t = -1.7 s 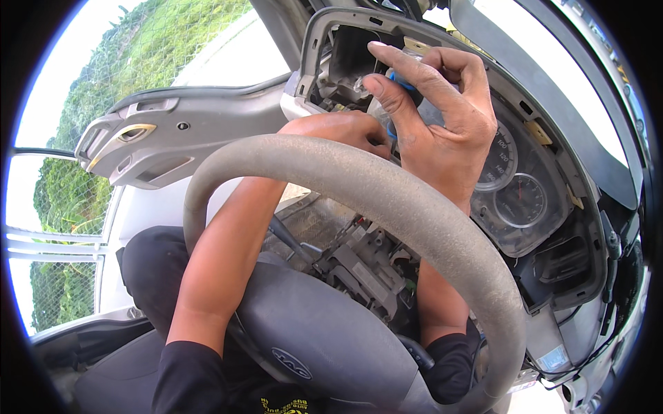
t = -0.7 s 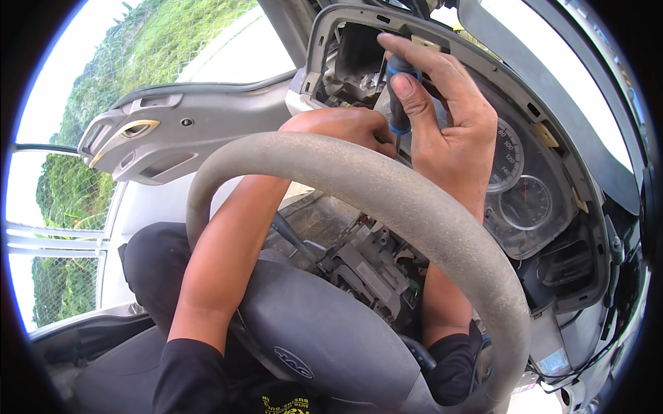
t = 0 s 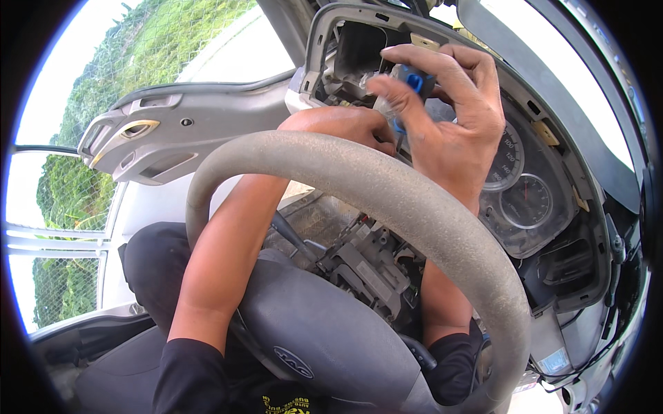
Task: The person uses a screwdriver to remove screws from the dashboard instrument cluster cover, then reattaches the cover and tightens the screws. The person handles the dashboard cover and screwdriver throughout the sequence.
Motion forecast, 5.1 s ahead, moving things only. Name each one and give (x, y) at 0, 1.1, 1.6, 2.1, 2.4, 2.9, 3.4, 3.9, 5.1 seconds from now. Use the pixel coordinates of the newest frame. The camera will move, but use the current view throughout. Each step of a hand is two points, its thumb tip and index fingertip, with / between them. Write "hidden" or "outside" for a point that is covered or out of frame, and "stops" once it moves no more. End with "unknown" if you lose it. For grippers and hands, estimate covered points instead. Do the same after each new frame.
left hand: (375, 156)/(373, 146) (384, 158)/(377, 146) (385, 160)/(378, 153) (387, 162)/(386, 158) (388, 161)/(381, 158) (368, 160)/(369, 150) (390, 159)/(385, 158) (393, 157)/(387, 157) (374, 152)/(384, 146)
right hand: (394, 80)/(399, 44) (382, 87)/(401, 52) (386, 91)/(390, 60) (401, 86)/(410, 63) (401, 85)/(407, 47) (394, 81)/(399, 41) (407, 85)/(410, 52) (410, 81)/(413, 48) (389, 91)/(412, 51)

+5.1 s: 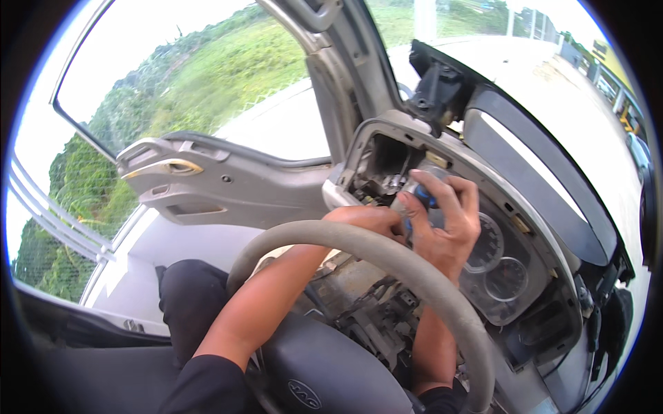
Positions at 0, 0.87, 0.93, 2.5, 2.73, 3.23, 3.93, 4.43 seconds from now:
blue and black screwdriver: (414, 209) (409, 212) (409, 212) (395, 205) (400, 200) (396, 195) (398, 198) (402, 200)
left hand: (382, 240)/(390, 235) (376, 245)/(384, 238) (378, 244)/(385, 238) (369, 233)/(381, 219) (388, 237)/(390, 230) (385, 230)/(392, 220) (395, 229)/(390, 207) (397, 226)/(391, 208)
right hand: (402, 198)/(421, 171) (390, 204)/(406, 177) (391, 204)/(406, 176) (414, 195)/(413, 173) (419, 194)/(418, 168) (401, 196)/(414, 170) (409, 193)/(418, 166) (403, 195)/(422, 159)

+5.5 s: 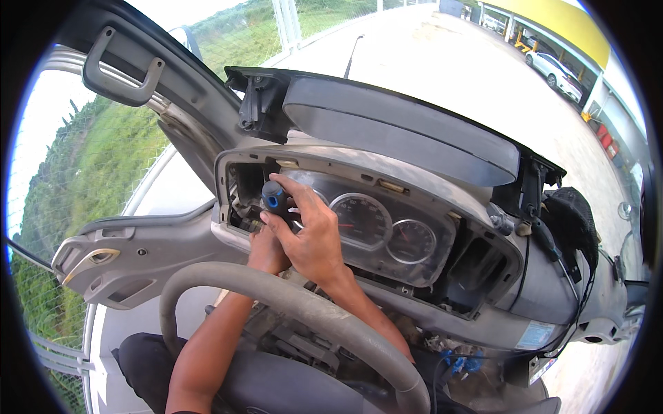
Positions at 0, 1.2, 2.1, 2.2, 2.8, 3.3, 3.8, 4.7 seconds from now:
blue and black screwdriver: (278, 209) (287, 203) (239, 189) (224, 187) (256, 180) (269, 167) (302, 178) outside
small screw: hidden hidden hidden (302, 220) (376, 298) outside hidden hidden
left hand: (297, 244)/(287, 220) (301, 241)/(291, 236) (295, 214)/(285, 212) (292, 209)/(285, 208) (290, 188)/(283, 212) (280, 201)/(285, 193) (285, 214)/(286, 211) outside
right hand: (267, 217)/(275, 174) (271, 209)/(275, 170) (295, 217)/(290, 197) (297, 224)/(293, 209) (367, 300)/(366, 294) outside outside outside

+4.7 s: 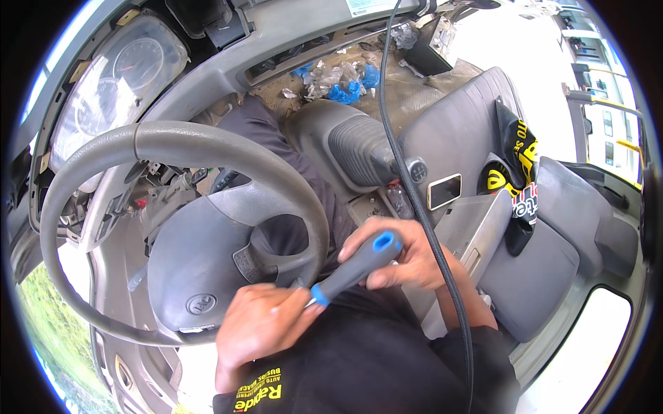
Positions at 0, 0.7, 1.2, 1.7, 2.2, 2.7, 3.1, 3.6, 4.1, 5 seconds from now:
blue and black screwdriver: (337, 282) (419, 207) hidden hidden hidden hidden hidden hidden hidden hidden
instrument cluster with three gauges: (102, 103) (102, 103) (102, 103) (102, 103) (102, 103) (102, 103) (104, 111) (112, 109) (110, 112) (115, 116)
left hand: (314, 316)/(296, 307) (31, 247)/(38, 230) (50, 242)/(58, 229) (43, 213)/(67, 228) (41, 258)/(53, 246) (60, 187)/(61, 179) (65, 174)/(63, 172) (64, 152)/(62, 158) (52, 177)/(52, 171) (57, 177)/(59, 178)
right hand: (370, 285)/(351, 247) (414, 195)/(421, 184) (407, 204)/(413, 188) (388, 200)/(393, 184) (382, 191)/(389, 182) (198, 22)/(210, 10) (146, 44)/(170, 6) (131, 42)/(170, 3) (123, 41)/(160, 4) (135, 53)/(162, 14)

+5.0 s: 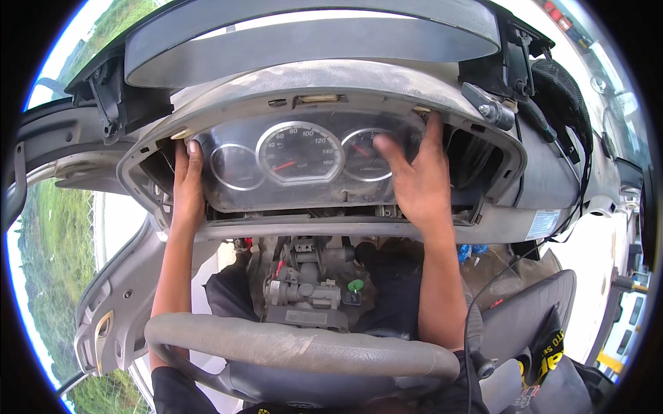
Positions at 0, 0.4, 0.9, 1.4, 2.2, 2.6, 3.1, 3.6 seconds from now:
left hand: (187, 143)/(182, 133) (189, 138)/(182, 129) (171, 135)/(184, 122) (166, 130)/(183, 121) (171, 128)/(185, 127) (173, 125)/(194, 124) (184, 137)/(189, 132) (186, 135)/(196, 139)
right hand: (379, 132)/(416, 108) (395, 116)/(420, 105) (380, 112)/(414, 103) (393, 104)/(424, 97) (413, 104)/(411, 99) (417, 107)/(408, 107) (402, 120)/(419, 106) (412, 104)/(413, 105)

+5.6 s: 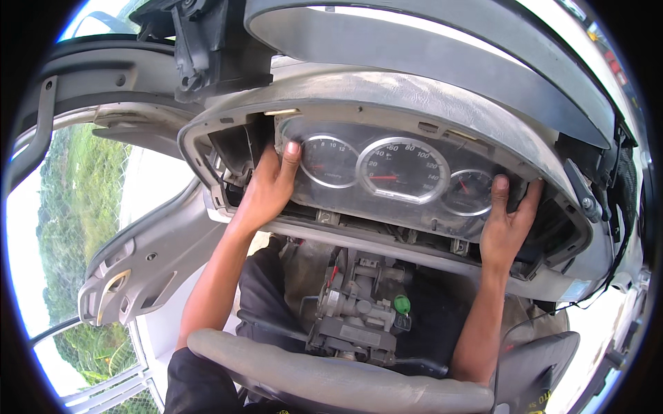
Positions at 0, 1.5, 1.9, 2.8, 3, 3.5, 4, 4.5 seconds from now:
instrument cluster with three gauges: (400, 175) (402, 184) (398, 181) (390, 179) (386, 178) stops
left hand: (294, 144)/(284, 152) (296, 229)/(281, 211) (315, 189)/(298, 203) (300, 180)/(281, 204) (295, 182)/(268, 207) (273, 161)/(274, 175) (274, 145)/(268, 146) (280, 148)/(275, 151)
right hand: (498, 175)/(530, 161) (407, 275)/(437, 266) (408, 273)/(437, 267) (502, 236)/(513, 232) (494, 222)/(503, 223) (487, 200)/(509, 213) (480, 209)/(484, 244) (482, 209)/(489, 244)

